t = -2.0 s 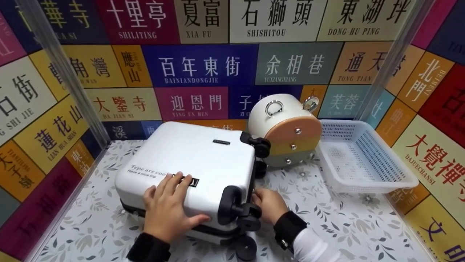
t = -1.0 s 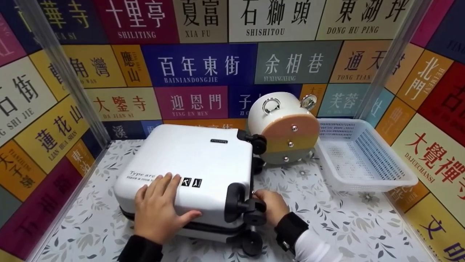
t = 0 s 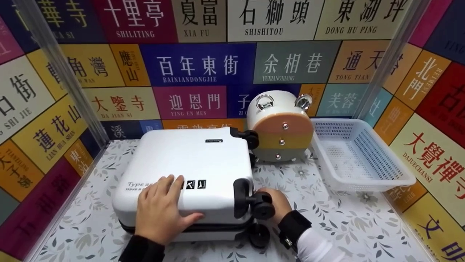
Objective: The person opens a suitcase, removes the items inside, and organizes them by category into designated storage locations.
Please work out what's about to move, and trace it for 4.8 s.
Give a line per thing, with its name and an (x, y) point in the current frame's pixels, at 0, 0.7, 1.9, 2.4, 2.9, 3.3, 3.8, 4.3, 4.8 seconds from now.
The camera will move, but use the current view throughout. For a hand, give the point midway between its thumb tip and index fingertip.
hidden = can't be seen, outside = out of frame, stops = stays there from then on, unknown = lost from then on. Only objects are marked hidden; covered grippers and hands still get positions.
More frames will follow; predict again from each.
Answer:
white wheeled suitcase: (185, 180) (190, 175) (192, 176) (188, 176) (187, 176) (184, 174) (182, 174) (180, 174) (169, 168)
left hand: (197, 192) (198, 183) (181, 183) (173, 190) (175, 191) (172, 187) (232, 177) (250, 168) (212, 195)
right hand: (258, 197) (271, 197) (267, 207) (265, 193) (247, 205) (250, 199) (269, 185) (274, 186) (275, 184)

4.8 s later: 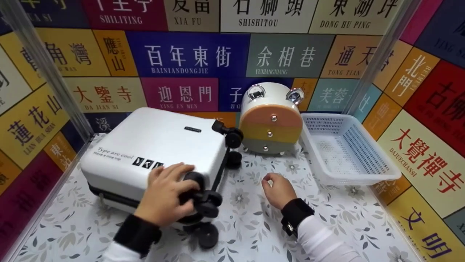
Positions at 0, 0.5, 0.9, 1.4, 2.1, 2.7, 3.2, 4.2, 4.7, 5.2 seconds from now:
white wheeled suitcase: (158, 164) (156, 160) (169, 160) (176, 159) (177, 159) (175, 158) (179, 152) (183, 146) (182, 145) (179, 144)
left hand: (204, 191) (197, 206) (179, 198) (144, 199) (135, 170) (165, 193) (186, 186) (187, 167) (185, 164) (179, 159)
right hand: (267, 179) (266, 179) (266, 179) (250, 178) (225, 189) (223, 196) (227, 198) stops

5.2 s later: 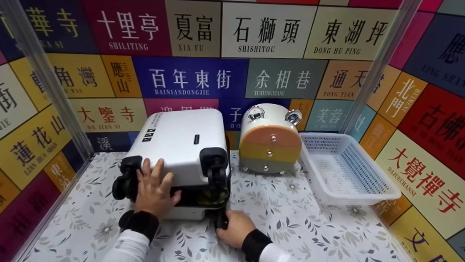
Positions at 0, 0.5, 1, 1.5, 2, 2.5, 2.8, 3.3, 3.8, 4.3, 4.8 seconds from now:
white wheeled suitcase: (180, 164) (179, 163) (178, 160) (180, 158) (180, 157) (181, 157) (179, 156) (173, 156) (163, 156) (152, 158) (141, 161)
left hand: (179, 179) (170, 177) (163, 175) (158, 174) (154, 175) (153, 176) (149, 175) (137, 174) (125, 174) (113, 177) (100, 186)
right hand: (225, 223) (226, 222) (231, 219) (236, 218) stops

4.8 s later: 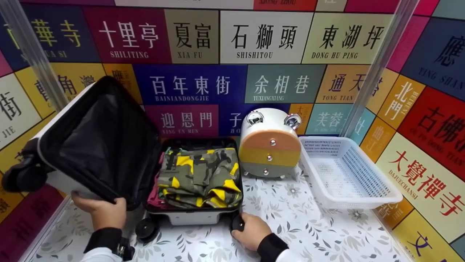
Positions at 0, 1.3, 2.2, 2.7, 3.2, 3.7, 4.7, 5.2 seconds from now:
white wheeled suitcase: (142, 167) (138, 176) (141, 181) stops
left hand: (101, 192) (97, 201) (97, 199) (142, 181) (171, 176) (177, 179) (178, 176) (177, 175)
right hand: (240, 223) (239, 223) (240, 223) (246, 213) (245, 170) (234, 171) (231, 174) (235, 171)

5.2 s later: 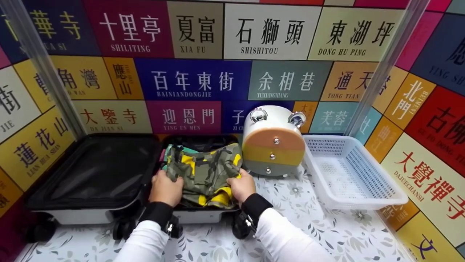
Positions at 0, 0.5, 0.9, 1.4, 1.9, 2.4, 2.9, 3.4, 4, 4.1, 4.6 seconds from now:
yellow and olive camouflage garment: (203, 175) (204, 178) (208, 176) (208, 173) (211, 170) (219, 165) (242, 157) (289, 145) (359, 125) (366, 129) (347, 167)
left hand: (178, 172) (181, 176) (189, 173) (192, 173) (199, 174) (205, 177) (227, 172) (230, 176) (194, 179) (190, 179) (190, 182)
right hand: (237, 169) (231, 167) (225, 174) (220, 176) (223, 177) (230, 172) (258, 169) (307, 155) (370, 128) (376, 130) (364, 165)

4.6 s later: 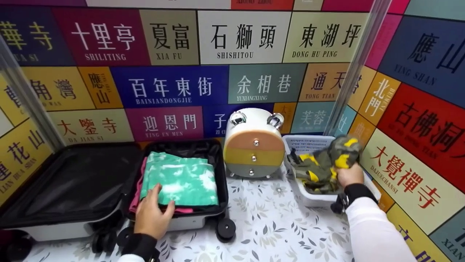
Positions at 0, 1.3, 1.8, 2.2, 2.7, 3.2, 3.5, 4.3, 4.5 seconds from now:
yellow and olive camouflage garment: (325, 164) (325, 173) stops
left hand: (171, 188) (172, 189) (171, 188) (168, 188) (158, 183) (158, 183) (159, 185) stops
right hand: (342, 161) (350, 173) (354, 182) (350, 177) (261, 167) (209, 175) (208, 180) stops

